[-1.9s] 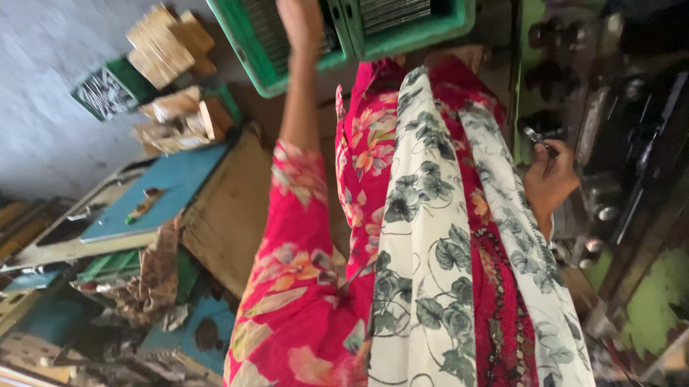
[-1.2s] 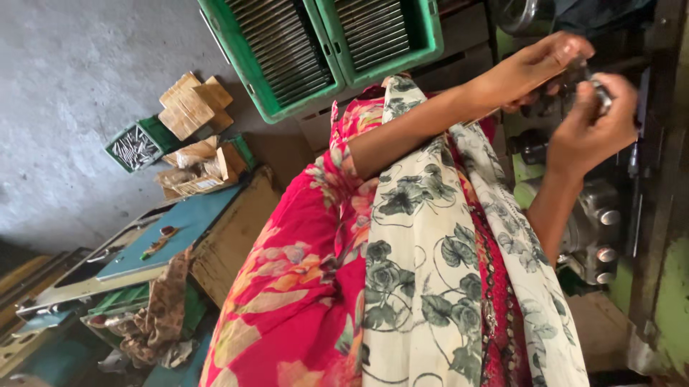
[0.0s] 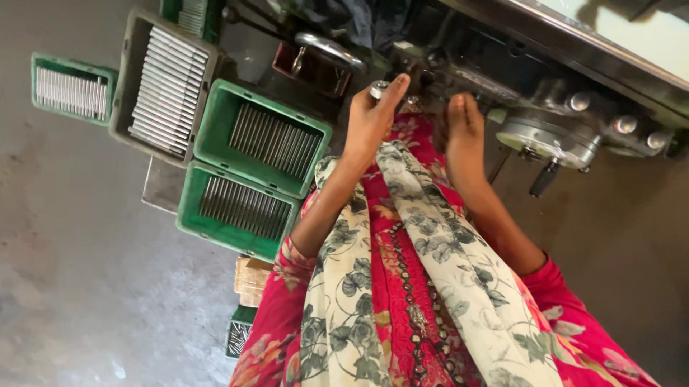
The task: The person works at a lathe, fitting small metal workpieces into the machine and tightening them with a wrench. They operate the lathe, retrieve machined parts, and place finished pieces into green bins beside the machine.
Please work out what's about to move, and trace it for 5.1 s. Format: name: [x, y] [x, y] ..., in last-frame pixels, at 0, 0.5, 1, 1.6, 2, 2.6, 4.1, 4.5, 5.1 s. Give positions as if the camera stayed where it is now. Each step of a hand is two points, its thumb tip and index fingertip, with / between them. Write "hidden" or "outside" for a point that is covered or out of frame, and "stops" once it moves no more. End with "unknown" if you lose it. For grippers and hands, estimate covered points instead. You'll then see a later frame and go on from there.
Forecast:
steel shaft: [378, 108] [400, 124] [506, 39] outside outside outside outside outside outside
ring-shaped lathe dog with screw: [380, 90] [415, 87] [494, 27] outside outside hidden hidden hidden outside
small black wrench: hidden [442, 106] [558, 59] [611, 0] hidden hidden hidden hidden hidden
left hand: [408, 87]/[398, 112] [440, 94]/[429, 112] [519, 47]/[484, 74] outside outside outside outside outside outside
right hand: [449, 100]/[443, 115] [441, 116]/[454, 104] [527, 52]/[573, 67] outside/[604, 40] outside outside outside outside [535, 105]/[542, 96]

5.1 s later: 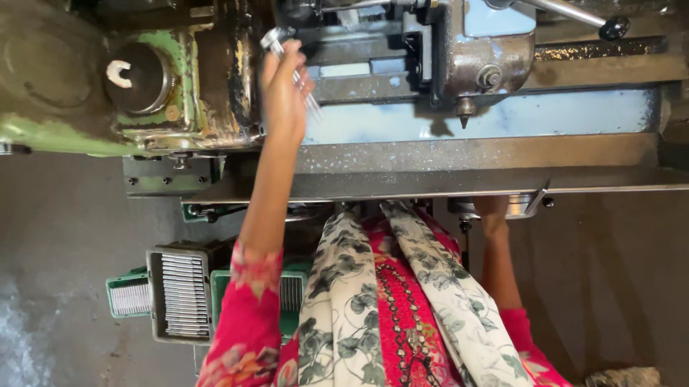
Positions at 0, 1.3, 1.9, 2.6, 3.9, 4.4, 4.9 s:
steel shaft: [298, 83] [305, 226] [289, 246] [294, 255] hidden hidden hidden
ring-shaped lathe dog with screw: [273, 40] [305, 222] [317, 252] [294, 253] hidden hidden hidden
small black wrench: hidden hidden [340, 224] [328, 236] hidden hidden hidden
left hand: [295, 52]/[297, 50] [319, 209]/[313, 224] [334, 239]/[311, 251] [304, 236]/[300, 254] unknown
right hand: [468, 174]/[471, 164] [336, 200]/[336, 210] [343, 220]/[345, 232] [316, 235]/[330, 244] [474, 235]/[478, 228] [460, 213]/[465, 210] [441, 208]/[445, 204]

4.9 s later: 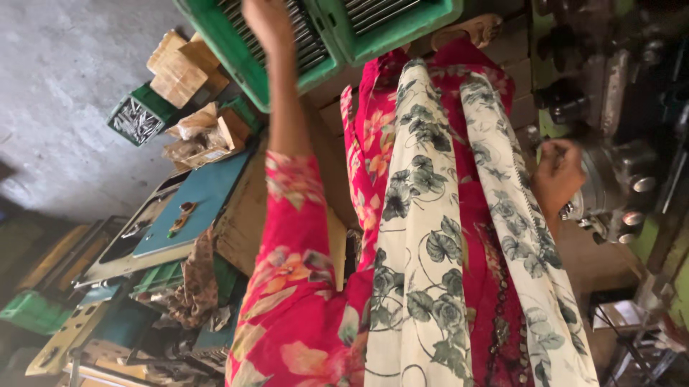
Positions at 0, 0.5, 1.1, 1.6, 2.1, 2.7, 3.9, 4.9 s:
steel shaft: hidden [551, 47] [517, 67] [510, 88] [498, 113] [455, 47] [608, 78] outside
ring-shaped lathe dog with screw: hidden [580, 40] [541, 53] [533, 86] [526, 119] [508, 10] outside outside
small black wrench: hidden hidden hidden [532, 113] hidden hidden outside hidden
flat steel gauge: hidden hidden [564, 102] hidden hidden hidden hidden outside
left hand: outside [571, 48]/[592, 13] [534, 40]/[543, 54] [536, 61]/[542, 79] [524, 149]/[558, 116] [513, 23]/[509, 20] [679, 85]/[646, 83] outside
right hand: [547, 144]/[551, 145] [604, 63]/[597, 63] [553, 85]/[560, 86] [525, 113]/[542, 115] [539, 120]/[510, 132] [522, 66]/[528, 64] [671, 126]/outside outside

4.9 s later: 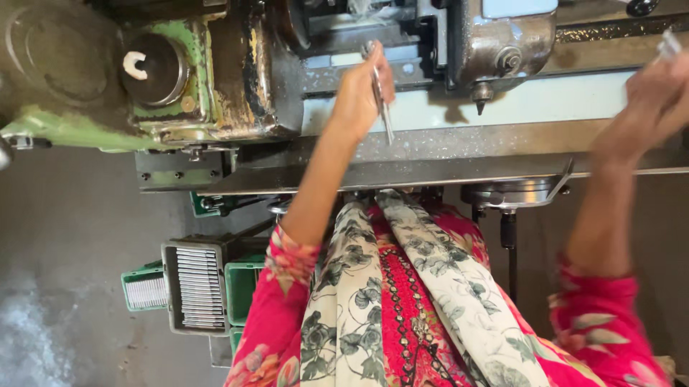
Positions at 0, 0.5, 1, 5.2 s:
steel shaft: [382, 101] [379, 20] [381, 40] hidden
ring-shaped lathe dog with screw: [370, 51] [347, 12] [354, 13] hidden
tailstock lever with black knob: [630, 3] [599, 4] [577, 4] hidden
left hand: [372, 44]/[378, 69] outside outside unknown

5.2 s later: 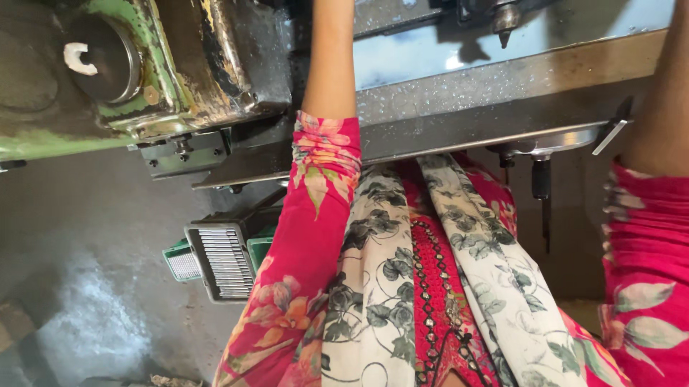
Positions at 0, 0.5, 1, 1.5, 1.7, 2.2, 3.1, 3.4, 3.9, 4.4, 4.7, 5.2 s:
steel shaft: hidden hidden [338, 21] [356, 147] [352, 169] [340, 233] [357, 234] [333, 233] [238, 284] [334, 257] [344, 256] [354, 298]
ring-shaped lathe dog with screw: hidden hidden hidden [346, 97] [346, 121] [319, 179] [315, 194] [319, 201] [197, 270] [319, 230] [337, 228] [348, 268]
small black wrench: hidden hidden hidden hidden hidden [426, 265] [427, 270] hidden hidden hidden hidden [411, 299]
flat steel gauge: hidden hidden [606, 127] [389, 197] [392, 201] [400, 234] [395, 241] [368, 250] [454, 207] [369, 267] [374, 261] [401, 278]

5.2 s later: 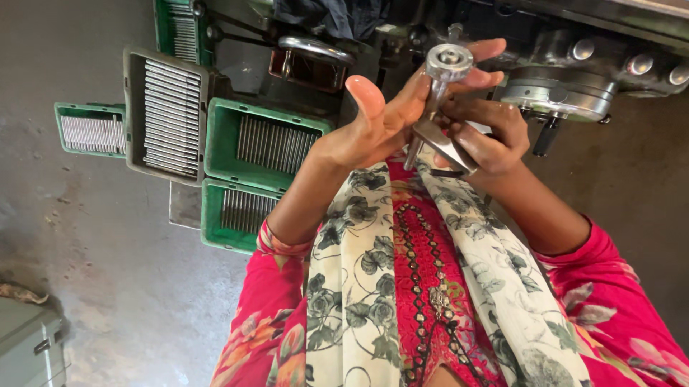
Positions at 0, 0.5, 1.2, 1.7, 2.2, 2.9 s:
steel shaft: [430, 112] [445, 82] [445, 112] [350, 102] [397, 91] [451, 91]
ring-shaped lathe dog with screw: [449, 61] [452, 64] [451, 97] [347, 76] [407, 32] [463, 64]
small black wrench: [446, 172] [442, 142] [448, 176] [448, 169] [449, 161] [450, 174]
flat steel gauge: [444, 145] [443, 129] [444, 158] [440, 149] [437, 139] [446, 153]
left hand: [346, 94]/[476, 85] [442, 96]/[456, 64] [447, 123]/[443, 104] [326, 80]/[359, 77] [383, 56]/[419, 73] [442, 87]/[470, 84]
right hand: [430, 155]/[460, 128] [432, 120]/[448, 106] [445, 140]/[449, 132] [494, 154]/[519, 115] [436, 137]/[445, 124] [431, 143]/[458, 134]

